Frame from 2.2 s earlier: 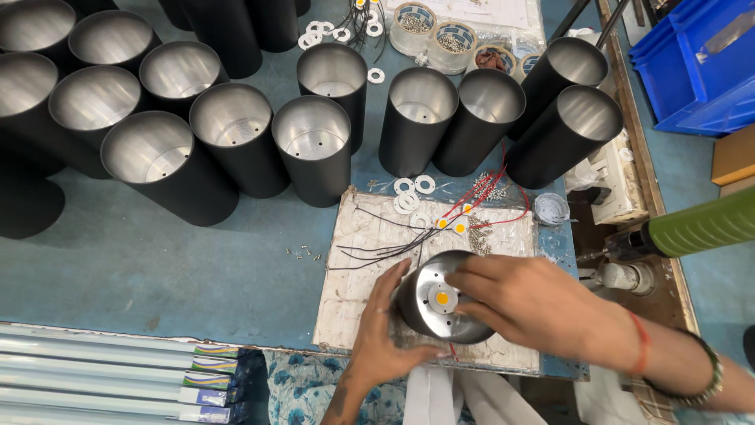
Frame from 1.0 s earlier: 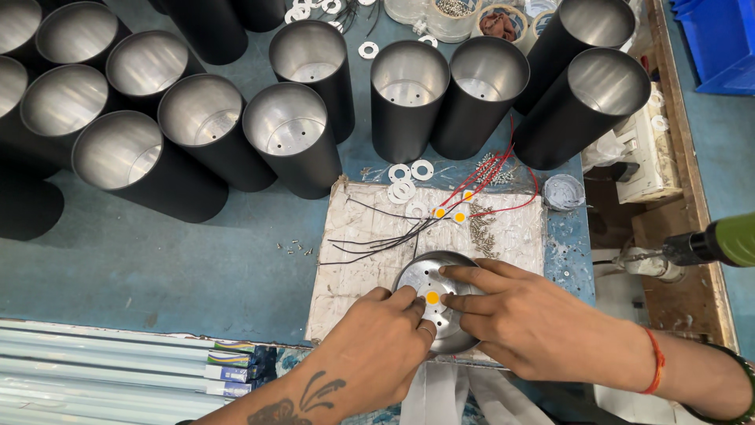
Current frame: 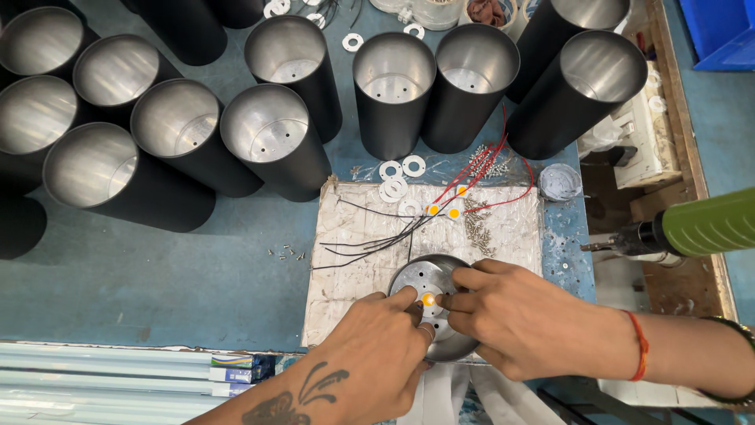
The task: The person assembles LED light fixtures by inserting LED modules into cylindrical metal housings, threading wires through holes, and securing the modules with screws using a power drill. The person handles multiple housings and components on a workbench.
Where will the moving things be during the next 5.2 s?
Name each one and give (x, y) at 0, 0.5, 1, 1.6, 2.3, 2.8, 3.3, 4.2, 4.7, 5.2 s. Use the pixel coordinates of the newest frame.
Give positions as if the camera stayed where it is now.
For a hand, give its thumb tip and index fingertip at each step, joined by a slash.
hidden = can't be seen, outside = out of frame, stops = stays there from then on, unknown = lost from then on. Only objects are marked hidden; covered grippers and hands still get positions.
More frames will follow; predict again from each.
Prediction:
black cylindrical metal housing: (434, 307) (439, 300) (445, 300) (450, 299) (451, 303) (451, 318) (447, 312) (445, 306) (450, 311) (451, 316)
yellow LED module with white ring: (428, 300) (432, 296) (439, 296) (441, 297) (442, 301) (444, 313) hidden hidden hidden hidden
left hand: (412, 370)/(402, 357) (406, 357)/(404, 347) (415, 354)/(413, 346) (371, 351)/(398, 328) (378, 357)/(395, 332) (425, 349)/(415, 349) (395, 368)/(399, 355) (458, 360)/(411, 259) (458, 357)/(415, 264) (460, 360)/(416, 267)
right hand: (488, 355)/(469, 325) (484, 357)/(478, 329) (487, 357)/(472, 322) (485, 358)/(474, 321) (489, 365)/(486, 328) (502, 374)/(479, 333) (480, 382)/(487, 330) (462, 315)/(454, 305) (470, 317)/(456, 309) (465, 323)/(451, 315)

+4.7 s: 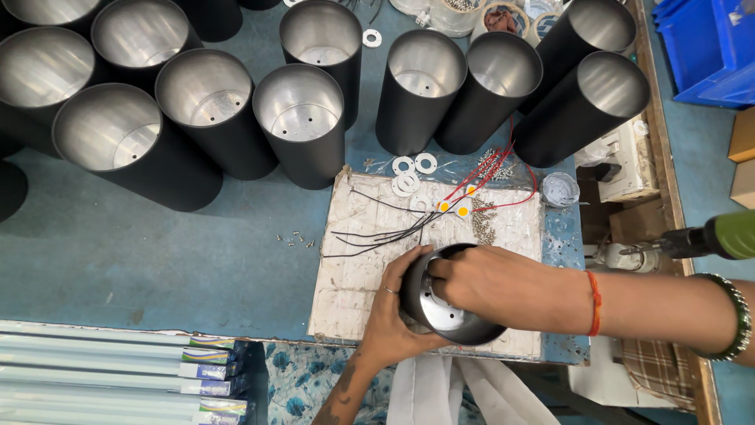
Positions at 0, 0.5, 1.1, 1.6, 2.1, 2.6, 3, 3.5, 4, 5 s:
black cylindrical metal housing: (453, 294) (455, 299) (457, 291) (454, 286) (461, 287) (457, 287) (447, 288) (421, 281) (422, 283) (400, 264)
yellow LED module with white ring: hidden hidden hidden hidden (449, 285) (445, 286) (442, 287) (421, 283) (423, 282) (401, 276)
left hand: (457, 338)/(421, 247) (459, 341)/(422, 250) (459, 335)/(424, 247) (459, 331)/(419, 241) (429, 350)/(431, 317) (391, 332)/(424, 308) (390, 317)/(400, 297) (410, 305)/(403, 290) (393, 303)/(401, 293) (392, 286)/(405, 267)
right hand: (473, 299)/(460, 292) (468, 305)/(455, 298) (468, 297)/(456, 292) (476, 294)/(444, 276) (491, 360)/(489, 299) (483, 362)/(470, 303) (476, 360)/(470, 308) (511, 279)/(506, 261) (516, 260)/(515, 244) (463, 272)/(461, 265)

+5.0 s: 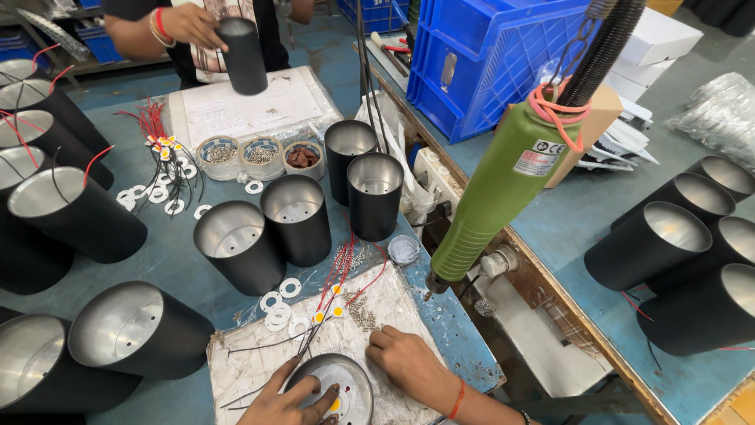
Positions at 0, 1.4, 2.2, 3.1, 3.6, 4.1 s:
small metal screw: hidden (443, 289) (433, 322) (428, 313) stops
left hand: (330, 421)/(333, 393) outside outside outside outside outside
right hand: (382, 365)/(377, 360) (444, 299)/(445, 281) (440, 327)/(434, 306) (435, 317)/(432, 305) stops

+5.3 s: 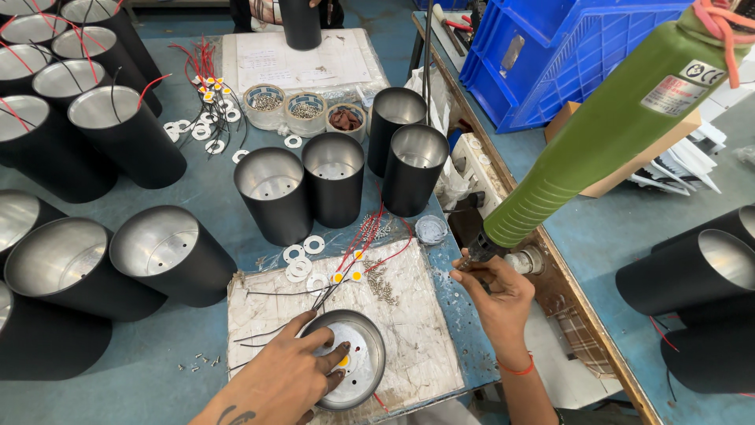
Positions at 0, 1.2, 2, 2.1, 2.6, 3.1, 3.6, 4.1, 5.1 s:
green electric screwdriver: (602, 136) (559, 155) (549, 265) (549, 282) (526, 291) (519, 292) (559, 271) (618, 264) (625, 283)
black cylindrical metal housing: (340, 358) (347, 348) (366, 345) (369, 346) (371, 346) (372, 345) (361, 346) (345, 355) (345, 355)
yellow LED module with white ring: (343, 360) (348, 353) (363, 352) (363, 353) hidden hidden hidden (343, 358) (343, 358)
small metal screw: (458, 268) (411, 317) (368, 365) (367, 368) hidden hidden hidden hidden hidden
left hand: (310, 407)/(331, 379) (299, 404)/(327, 378) (313, 411)/(318, 392) (316, 409)/(318, 397) (326, 412)/(328, 397) (329, 408)/(331, 395) (313, 420)/(321, 399) (439, 395)/(447, 368) (466, 409)/(476, 398)
right hand: (456, 275)/(463, 257) (629, 177)/(481, 167) (609, 298)/(502, 267) (612, 309)/(498, 279) (565, 314)/(455, 300) (533, 318)/(426, 302) (599, 279)/(545, 250) (669, 239)/(632, 241) (723, 276)/(610, 263)

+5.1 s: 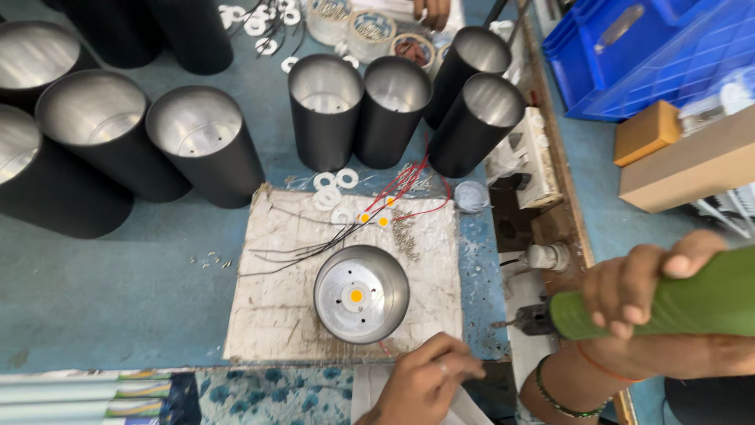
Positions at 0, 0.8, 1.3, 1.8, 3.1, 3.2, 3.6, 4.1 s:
green electric screwdriver: (661, 305) (549, 355) (542, 346) (553, 346) (559, 348) (559, 347) (567, 343) (562, 348)
left hand: (458, 375)/(472, 368) (362, 349)/(372, 361) (377, 352)/(382, 368) (374, 352)/(388, 371) (379, 350)/(412, 369) (371, 351)/(406, 369) (384, 391)/(373, 378) (400, 374)/(390, 357)
right hand: outside/(669, 280) (680, 403)/(578, 332) (678, 385)/(558, 324) (693, 401)/(592, 325) (700, 397)/(604, 324) (696, 390)/(611, 323) (679, 328)/(632, 310) (676, 346)/(627, 318)

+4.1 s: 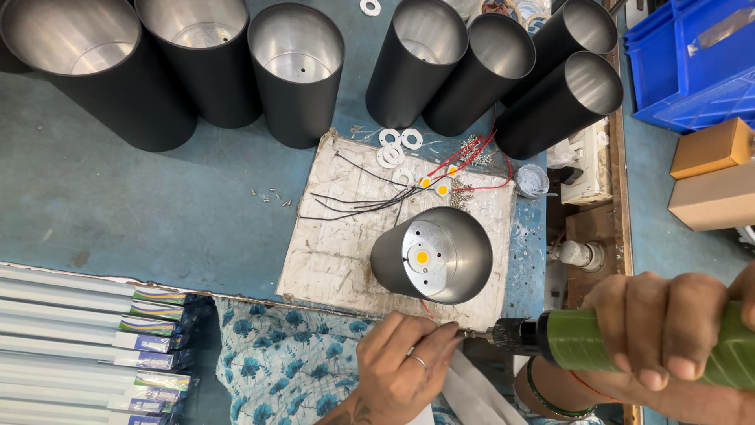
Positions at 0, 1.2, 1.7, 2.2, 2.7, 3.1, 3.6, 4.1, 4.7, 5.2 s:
green electric screwdriver: (649, 342) (624, 231) (611, 215) (578, 217) (580, 209) (661, 217) (640, 250) (629, 266) (611, 276) (616, 276)
left hand: (453, 340)/(452, 322) (426, 307)/(392, 220) (429, 308)/(395, 224) (412, 275)/(399, 226) (437, 297)/(399, 219) (433, 297)/(394, 217) (427, 302)/(394, 220) (428, 305)/(396, 219) (431, 306)/(399, 221) (437, 298)/(399, 216)
right hand: outside/(740, 324) (754, 287)/(604, 208) (692, 255)/(551, 192) (640, 259)/(510, 197) (630, 243)/(513, 196) outside/(602, 211) (736, 293)/(585, 239) (721, 311)/(574, 240) (609, 278)/(555, 247) (665, 318)/(540, 248)

